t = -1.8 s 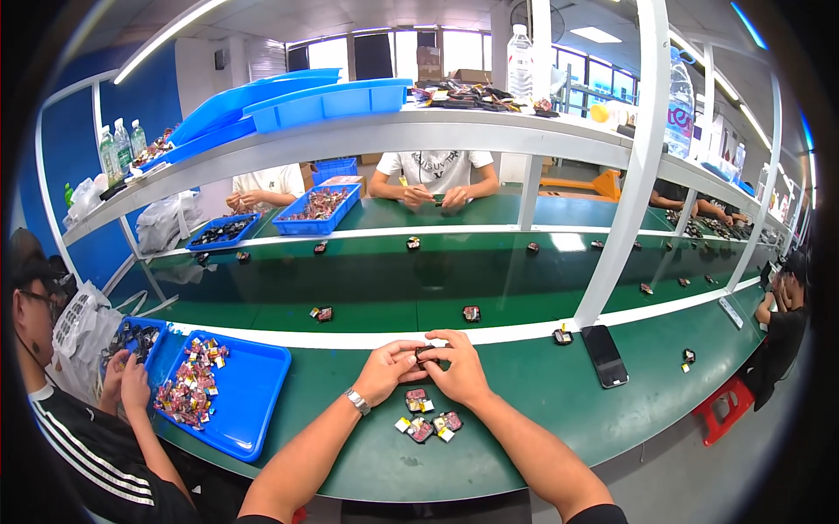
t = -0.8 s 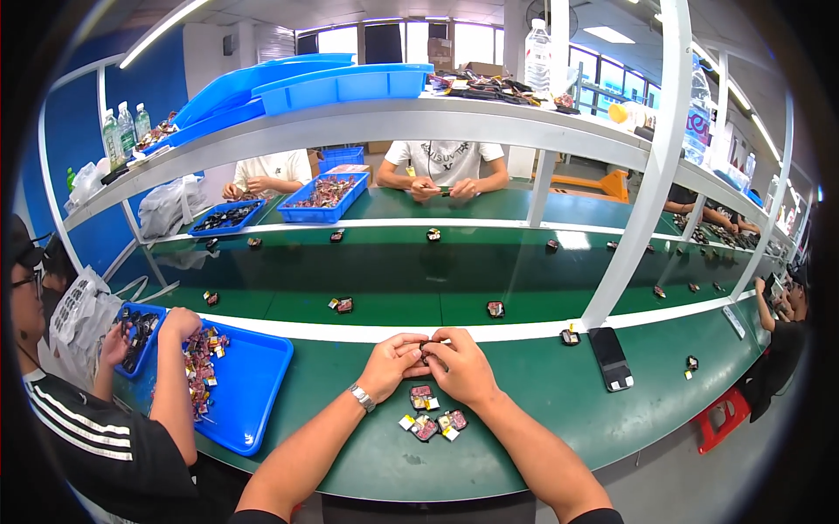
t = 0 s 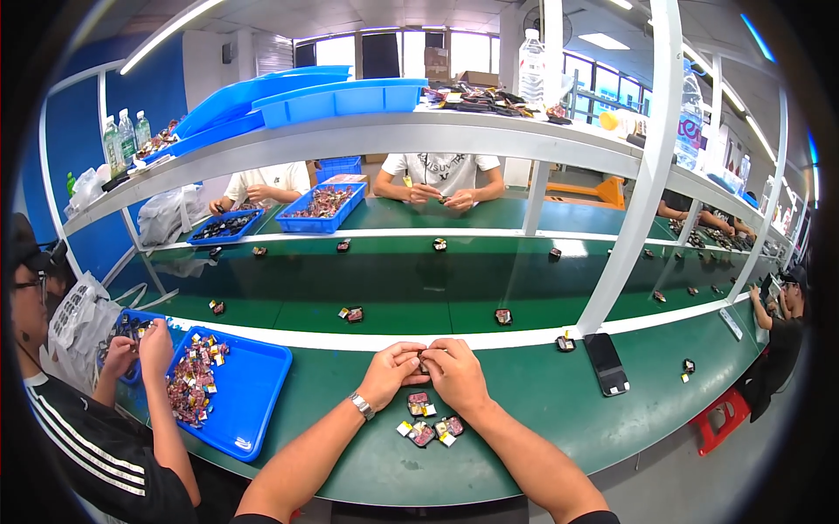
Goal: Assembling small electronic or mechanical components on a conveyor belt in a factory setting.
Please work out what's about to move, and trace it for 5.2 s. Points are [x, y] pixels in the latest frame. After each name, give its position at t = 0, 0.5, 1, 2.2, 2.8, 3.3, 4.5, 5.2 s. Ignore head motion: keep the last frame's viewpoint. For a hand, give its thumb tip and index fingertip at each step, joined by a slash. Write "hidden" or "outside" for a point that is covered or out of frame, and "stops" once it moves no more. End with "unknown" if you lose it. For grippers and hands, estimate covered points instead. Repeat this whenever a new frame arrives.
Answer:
small black casing with red circuit board: [423, 363] [421, 362] [420, 358] [420, 354] [476, 318] [476, 318] [499, 314] [531, 314]
small black casing with red circuit board: [503, 316] [503, 316] [503, 316] [503, 316] [512, 311] [515, 309] [565, 343] [565, 343]
left hand: [417, 359]/[424, 350] [414, 359]/[420, 349] [414, 358]/[420, 347] [417, 361]/[416, 345] [418, 364]/[424, 357] [415, 363]/[421, 358] [481, 311]/[474, 312] [457, 304]/[453, 308]
right hand: [429, 360]/[428, 355] [426, 364]/[426, 358] [430, 365]/[428, 356] [432, 353]/[433, 344] [526, 302]/[538, 289] [513, 314]/[520, 302] [454, 371]/[455, 354] [457, 365]/[461, 343]

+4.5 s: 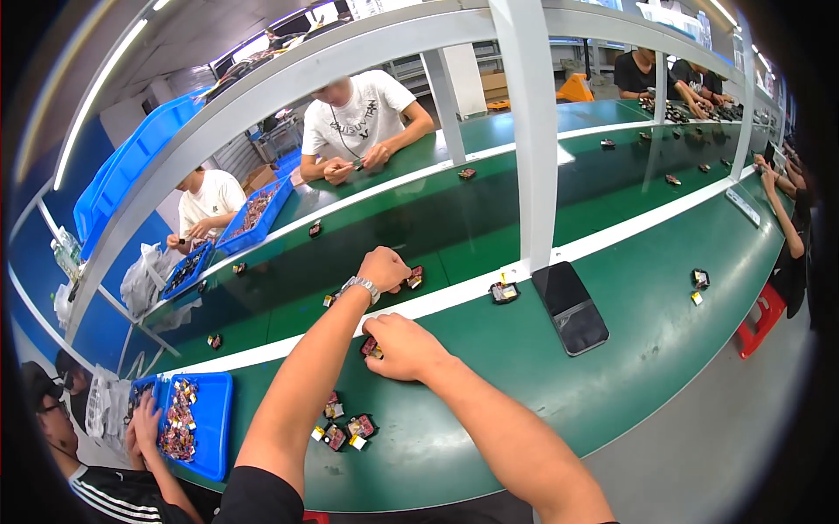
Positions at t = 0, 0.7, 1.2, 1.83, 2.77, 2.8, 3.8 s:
small black casing with red circuit board: [371, 347] [361, 355] [195, 378] [197, 377] [193, 377] [192, 377] [170, 369]
left hand: [407, 273]/[403, 276] [362, 280]/[365, 283] [303, 338]/[326, 333] [322, 340]/[334, 324] [319, 340]/[333, 328] stops
right hand: [375, 357]/[374, 336] [377, 349]/[377, 322] [313, 355]/[317, 323] [337, 345]/[324, 334] [332, 346]/[325, 343] [331, 346]/[325, 343] [325, 353]/[322, 340]

